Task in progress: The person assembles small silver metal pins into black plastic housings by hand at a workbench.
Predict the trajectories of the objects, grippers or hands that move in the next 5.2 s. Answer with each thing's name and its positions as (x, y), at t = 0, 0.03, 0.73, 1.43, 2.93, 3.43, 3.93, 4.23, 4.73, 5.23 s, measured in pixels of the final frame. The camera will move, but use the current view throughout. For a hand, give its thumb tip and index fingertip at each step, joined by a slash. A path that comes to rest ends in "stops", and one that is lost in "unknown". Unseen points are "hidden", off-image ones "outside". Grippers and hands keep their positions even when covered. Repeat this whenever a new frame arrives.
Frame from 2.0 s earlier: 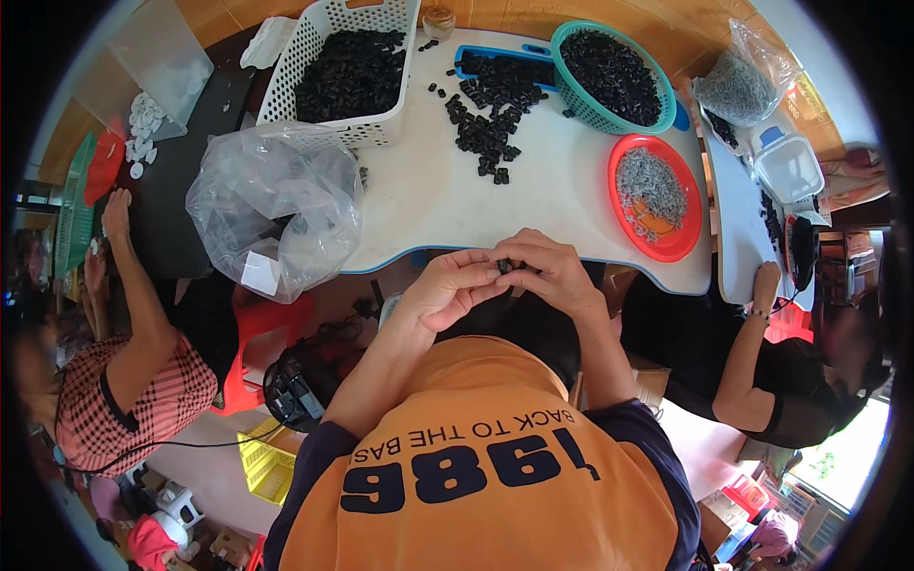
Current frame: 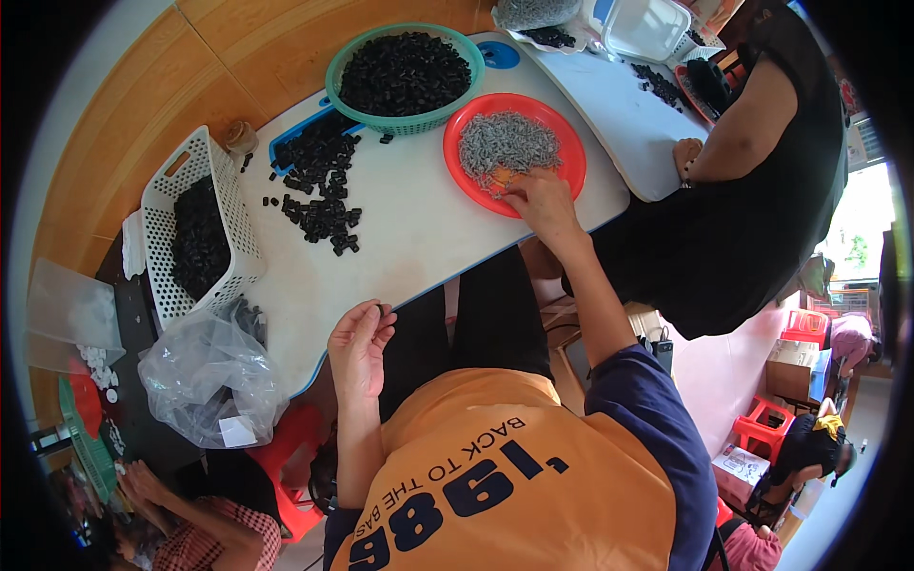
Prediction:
small black plastic housing: (381, 307) (381, 308) (383, 311) (383, 314) (409, 353) (377, 338) (362, 340) stops
left hand: (371, 311)/(374, 302) (370, 312)/(373, 302) (374, 315)/(377, 305) (372, 316)/(377, 306) (400, 354)/(406, 344) (367, 345)/(368, 332) (351, 347)/(352, 336) stops
right hand: (514, 196)/(515, 190) (513, 196)/(514, 190) (513, 194)/(515, 188) (521, 173)/(518, 168) (412, 360)/(388, 334) (422, 228)/(417, 222) (363, 235)/(359, 227) (366, 237)/(362, 228) (350, 222)/(343, 216) (353, 223)/(346, 218)

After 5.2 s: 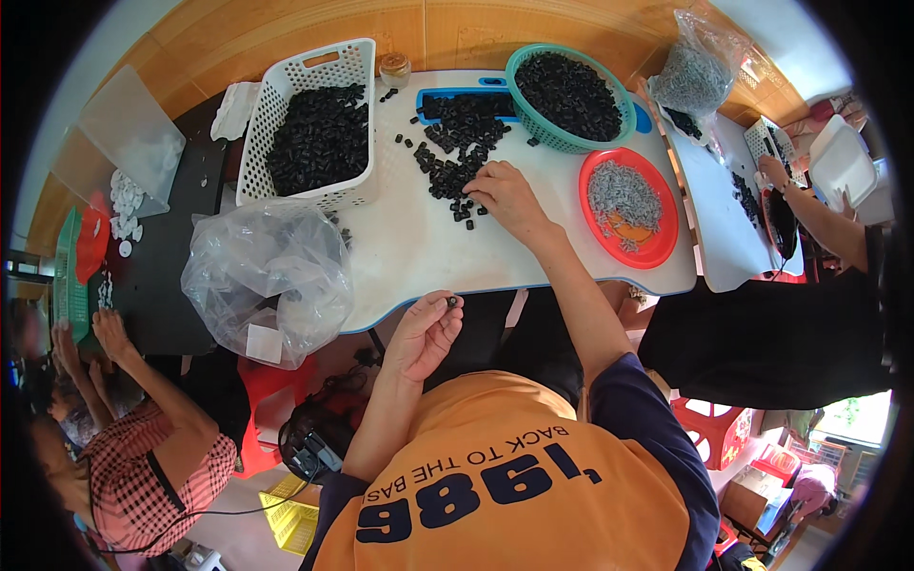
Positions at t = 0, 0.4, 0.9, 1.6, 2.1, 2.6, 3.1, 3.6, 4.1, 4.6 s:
small black plastic housing: (451, 301) (443, 295) (453, 281) (463, 302) (465, 306) (468, 301) (472, 309) (474, 313) (474, 321) (468, 318)
left hand: (438, 304)/(446, 294) (430, 298)/(437, 289) (439, 286)/(446, 274) (451, 302)/(457, 288) (452, 302)/(453, 286) (457, 304)/(462, 288) (458, 316)/(467, 308) (460, 317)/(468, 310) (460, 321)/(465, 312) (455, 314)/(462, 308)
right hand: (474, 199)/(471, 191) (469, 191)/(464, 181) (471, 278)/(463, 268) (476, 305)/(474, 296) (464, 318)/(459, 292) (467, 317)/(460, 293) (467, 329)/(463, 305) (469, 332)/(464, 303) (477, 341)/(468, 311) (472, 336)/(463, 305)

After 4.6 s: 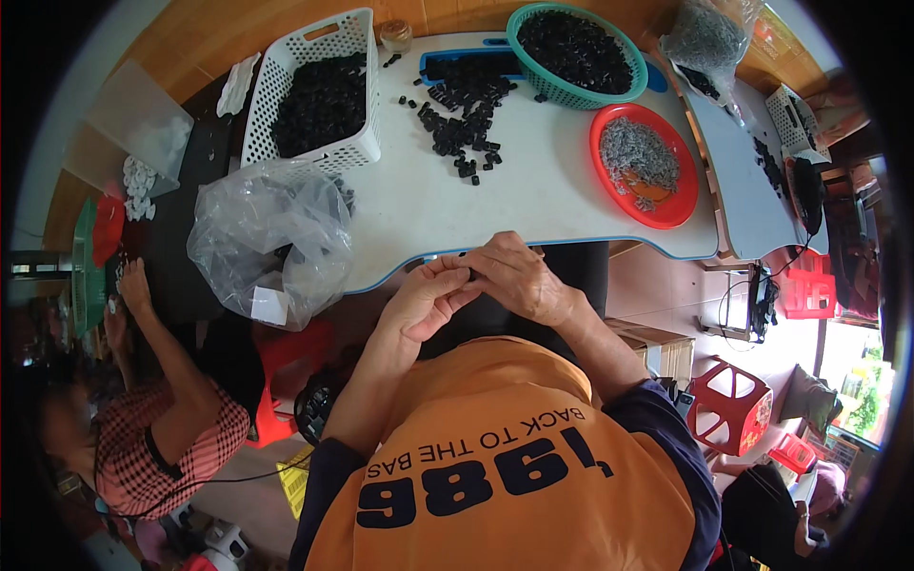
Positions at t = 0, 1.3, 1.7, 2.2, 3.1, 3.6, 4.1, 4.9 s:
small black plastic housing: (473, 274) (477, 252) (477, 251) (483, 254) (473, 256) (477, 258) (478, 251) (479, 251)
left hand: (459, 270)/(467, 265) (461, 255)/(469, 252) (462, 252)/(468, 252) (463, 252)/(468, 253) (462, 260)/(460, 252) (460, 258)/(466, 252) (463, 252)/(469, 244) (461, 248)/(470, 247)
right hand: (476, 293)/(465, 258) (499, 266)/(497, 251) (495, 262)/(489, 247) (494, 263)/(490, 233) (493, 279)/(482, 242) (488, 271)/(489, 255) (487, 265)/(493, 253) (490, 267)/(498, 255)

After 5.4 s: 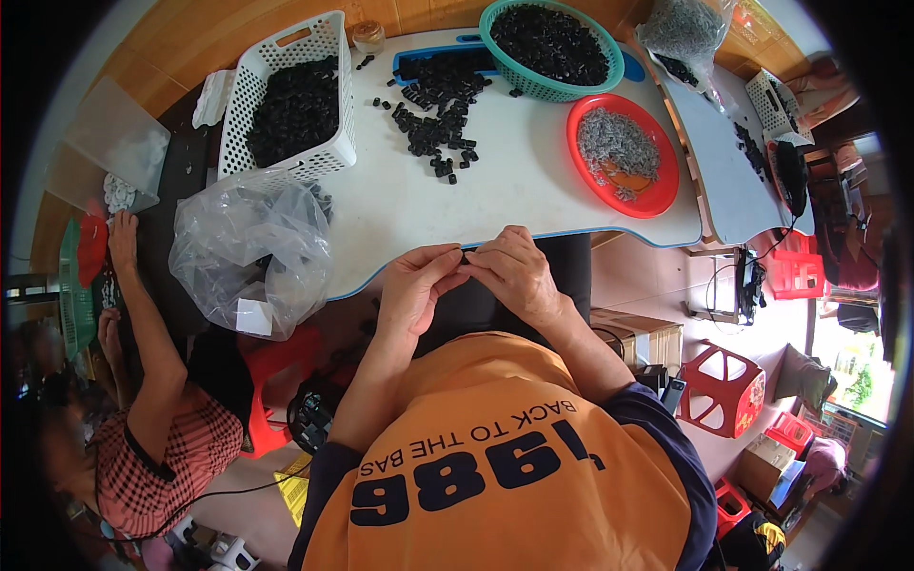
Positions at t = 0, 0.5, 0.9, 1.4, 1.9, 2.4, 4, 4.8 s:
small black plastic housing: (464, 256) (470, 268) (470, 267) (467, 271) (465, 275) hidden hidden hidden
left hand: (449, 255)/(455, 248) (456, 266)/(459, 251) (455, 271)/(463, 259) (450, 271)/(459, 262) (452, 274)/(457, 262) (306, 134)/(327, 122) (439, 237)/(441, 230) (510, 272)/(516, 258)
right hand: (467, 271)/(475, 258) (469, 287)/(463, 255) (472, 284)/(464, 257) (469, 286)/(459, 257) (462, 292)/(453, 265) (455, 188)/(462, 175) (598, 164)/(598, 164) (541, 268)/(537, 256)

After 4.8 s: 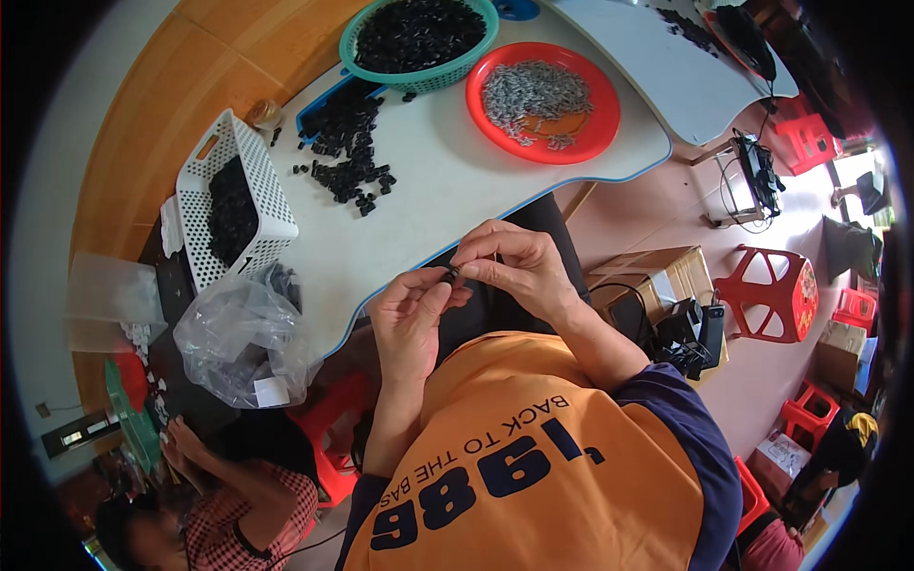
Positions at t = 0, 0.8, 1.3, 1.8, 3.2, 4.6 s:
small black plastic housing: (450, 277) (392, 276) (372, 292) (367, 293) (378, 290) (415, 298)
left hand: (441, 287)/(443, 270) (390, 287)/(385, 269) (370, 304)/(363, 286) (364, 302)/(360, 290) (373, 303)/(367, 287) (404, 306)/(410, 286)
right hand: (465, 272)/(456, 263) (422, 200)/(414, 194) (406, 176)/(400, 172) (406, 173)/(403, 167) (388, 289)/(382, 281) (414, 318)/(399, 293)

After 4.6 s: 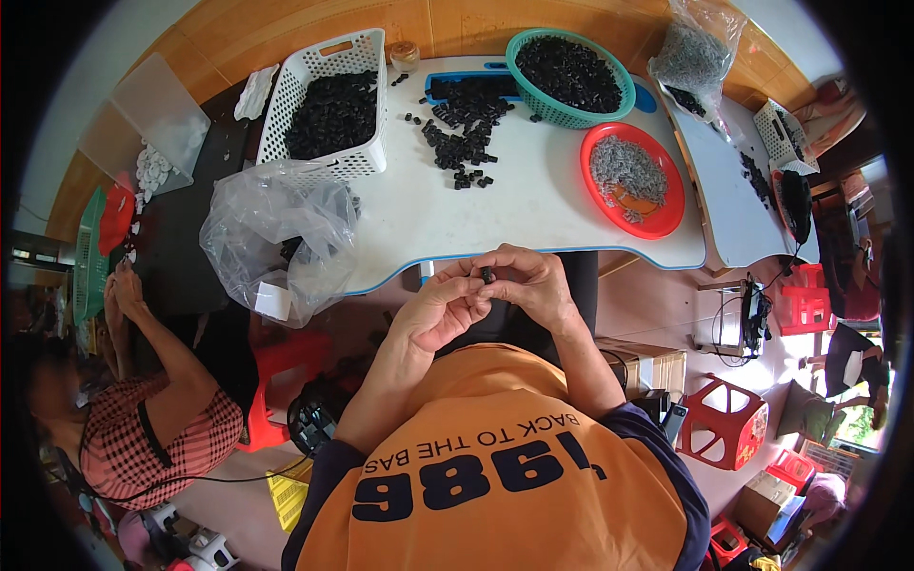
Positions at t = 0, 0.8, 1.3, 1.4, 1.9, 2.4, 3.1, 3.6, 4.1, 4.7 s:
small black plastic housing: hidden hidden hidden hidden hidden (481, 200) (516, 240) (511, 246) (498, 246) (450, 249)
left hand: (473, 278)/(484, 264) (468, 274)/(476, 267) (407, 145)/(414, 143) (459, 173)/(458, 167) (486, 183)/(490, 174) (477, 201)/(478, 194) (513, 250)/(517, 229) (507, 258)/(508, 241) (493, 253)/(490, 238) (450, 259)/(446, 245)
right hand: (479, 292)/(475, 265) (470, 301)/(466, 255) (580, 245)/(581, 224) (608, 244)/(606, 230) (673, 239)/(674, 230) (643, 204)/(640, 198) (575, 223)/(566, 216) (523, 249)/(522, 239) (505, 252)/(499, 242) (467, 169)/(463, 165)

